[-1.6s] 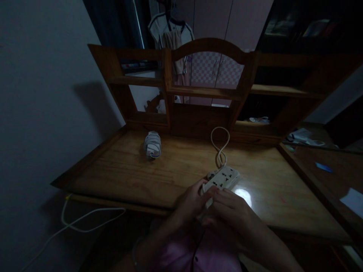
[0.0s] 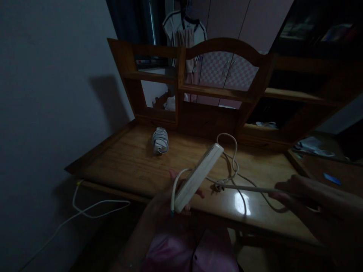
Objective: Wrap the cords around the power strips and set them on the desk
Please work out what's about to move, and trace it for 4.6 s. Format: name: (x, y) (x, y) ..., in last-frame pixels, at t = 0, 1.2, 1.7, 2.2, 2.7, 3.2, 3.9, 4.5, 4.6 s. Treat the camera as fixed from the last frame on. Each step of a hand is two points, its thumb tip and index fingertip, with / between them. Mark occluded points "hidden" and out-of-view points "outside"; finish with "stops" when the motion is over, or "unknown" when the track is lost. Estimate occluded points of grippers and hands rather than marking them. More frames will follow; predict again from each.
white power strip with cord: (199, 178) (227, 193) (266, 241) (217, 173) (191, 161) (202, 175) (194, 165) (206, 176) (213, 180)
left hand: (180, 171)/(200, 193) (218, 214)/(222, 198) outside/(236, 232) (210, 199)/(215, 190) (189, 175)/(186, 168) (197, 187)/(198, 179) (183, 185)/(188, 172) (196, 198)/(195, 175) (201, 206)/(197, 177)
right hand: (278, 193)/(279, 191) (219, 210)/(227, 213) (216, 194)/(226, 184) unknown

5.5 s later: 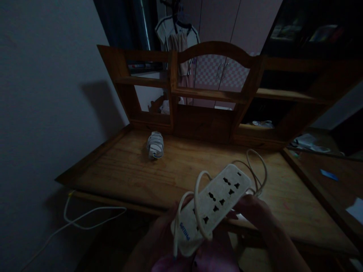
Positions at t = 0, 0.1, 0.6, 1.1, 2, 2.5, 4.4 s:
white power strip with cord: (211, 208) (210, 210) (206, 214) (188, 212) (171, 186) (213, 223) (207, 191)
left hand: (179, 200)/(199, 200) (183, 205)/(202, 201) (186, 245)/(202, 209) (175, 232)/(187, 204) (181, 203)/(169, 192) (203, 271)/(205, 227) (180, 217)/(187, 188)

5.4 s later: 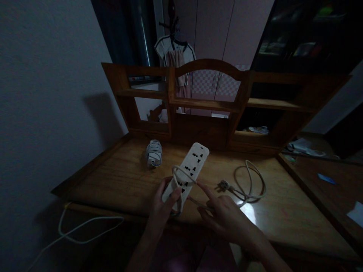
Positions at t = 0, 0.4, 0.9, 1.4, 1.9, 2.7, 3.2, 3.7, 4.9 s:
white power strip with cord: (186, 175) (187, 176) (191, 180) (185, 178) (203, 197) (211, 216) (163, 189) (153, 167) (192, 174)
left hand: (179, 188)/(176, 179) (182, 188)/(178, 181) (192, 193)/(178, 182) (183, 190)/(174, 180) (197, 213)/(193, 194) (197, 229)/(190, 204) unknown
right hand: (203, 210)/(199, 183) (204, 208)/(191, 193) (208, 216)/(195, 202) (209, 212)/(204, 208) (203, 217)/(207, 212) (206, 194)/(212, 188) (235, 154)/(234, 155) (283, 128)/(278, 134) (204, 169)/(200, 163)

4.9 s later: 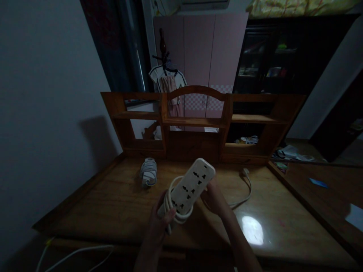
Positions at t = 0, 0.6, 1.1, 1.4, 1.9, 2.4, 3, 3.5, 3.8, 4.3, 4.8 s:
white power strip with cord: (187, 191) (190, 194) (192, 196) (202, 204) (197, 215) (201, 231) (220, 244) (225, 246) (204, 220) (192, 209) (173, 192)
left hand: (174, 205)/(168, 190) (184, 200)/(180, 194) (191, 204)/(184, 198) (199, 219)/(193, 202) (202, 229)/(195, 213) (189, 241)/(185, 223) (203, 250)/(200, 225) outside/(202, 222) (189, 235)/(180, 214) (180, 214)/(183, 208) (170, 203)/(167, 201)
right hand: (198, 185)/(193, 179) (206, 209)/(202, 212) (212, 227)/(207, 230) (207, 218)/(209, 218) (201, 218)/(202, 210) (215, 206)/(213, 202) (231, 235)/(210, 233) (197, 230)/(195, 220) (191, 196)/(195, 195) (193, 202)/(192, 205) (219, 230)/(205, 224)

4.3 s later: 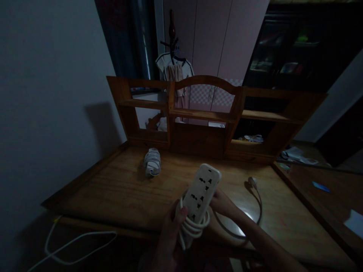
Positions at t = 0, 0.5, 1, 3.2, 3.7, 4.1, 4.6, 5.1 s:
white power strip with cord: (197, 202) (177, 183) (203, 201) (199, 207) (197, 206) (184, 190) (191, 185) (198, 189)
left hand: (185, 205)/(187, 200) (175, 194)/(171, 191) (202, 219)/(192, 205) (188, 212)/(187, 202) (185, 208)/(188, 211) (178, 196)/(177, 195) (189, 198)/(178, 191) (195, 204)/(188, 194)
right hand: (198, 195)/(197, 197) (222, 223)/(208, 216) (210, 219)/(207, 219) (201, 213)/(200, 215) (203, 209)/(198, 214) (219, 213)/(217, 216) (231, 235)/(213, 218) (239, 243)/(220, 236)

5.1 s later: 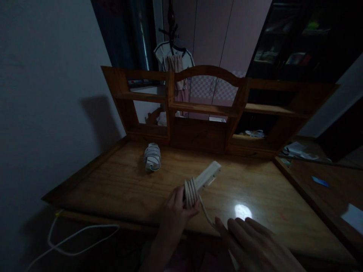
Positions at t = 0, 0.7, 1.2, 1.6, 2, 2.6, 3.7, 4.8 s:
white power strip with cord: (199, 184) (231, 251) (215, 219) (208, 203) (212, 205) (211, 207) (231, 233) (212, 193)
left hand: (195, 200)/(189, 190) outside/(198, 225) (192, 226)/(194, 212) (194, 206)/(200, 207) (200, 208)/(203, 208) (200, 204)/(204, 204) (212, 231)/(207, 213) (200, 193)/(202, 193)
right hand: (241, 240)/(221, 233) (226, 209)/(221, 206) (228, 199)/(222, 202) (221, 219)/(214, 209) (217, 232)/(217, 201) (219, 231)/(203, 213) (248, 220)/(237, 199) (228, 214)/(234, 204)

